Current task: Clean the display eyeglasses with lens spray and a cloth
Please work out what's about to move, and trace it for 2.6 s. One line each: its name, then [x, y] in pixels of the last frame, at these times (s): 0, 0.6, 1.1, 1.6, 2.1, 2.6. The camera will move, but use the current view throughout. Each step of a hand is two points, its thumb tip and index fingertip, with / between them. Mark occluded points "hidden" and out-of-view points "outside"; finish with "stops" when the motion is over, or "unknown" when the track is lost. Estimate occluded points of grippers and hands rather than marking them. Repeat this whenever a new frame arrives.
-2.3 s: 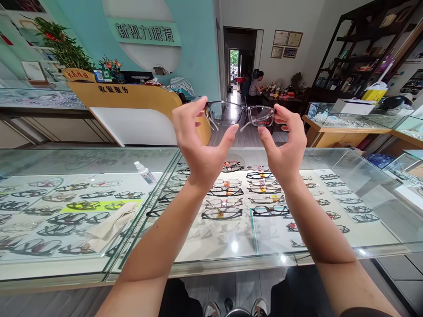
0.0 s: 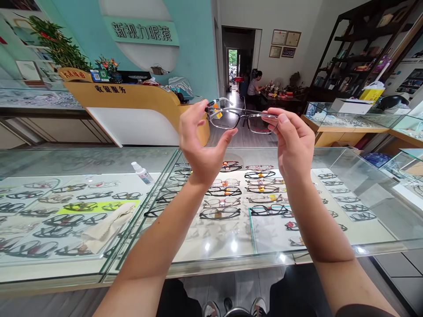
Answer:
thin-framed eyeglasses with orange tag: [243, 119] [250, 131] [247, 133] [246, 128] [239, 128] [233, 167]
left hand: [236, 134]/[206, 104] [250, 142]/[233, 109] [249, 142]/[236, 107] [247, 138]/[250, 141] [240, 134]/[237, 137] [226, 168]/[229, 169]
right hand: [278, 119]/[264, 106] [256, 132]/[255, 136] [253, 136]/[251, 138] [254, 131]/[250, 134] [244, 138]/[243, 145] [244, 133]/[267, 159]

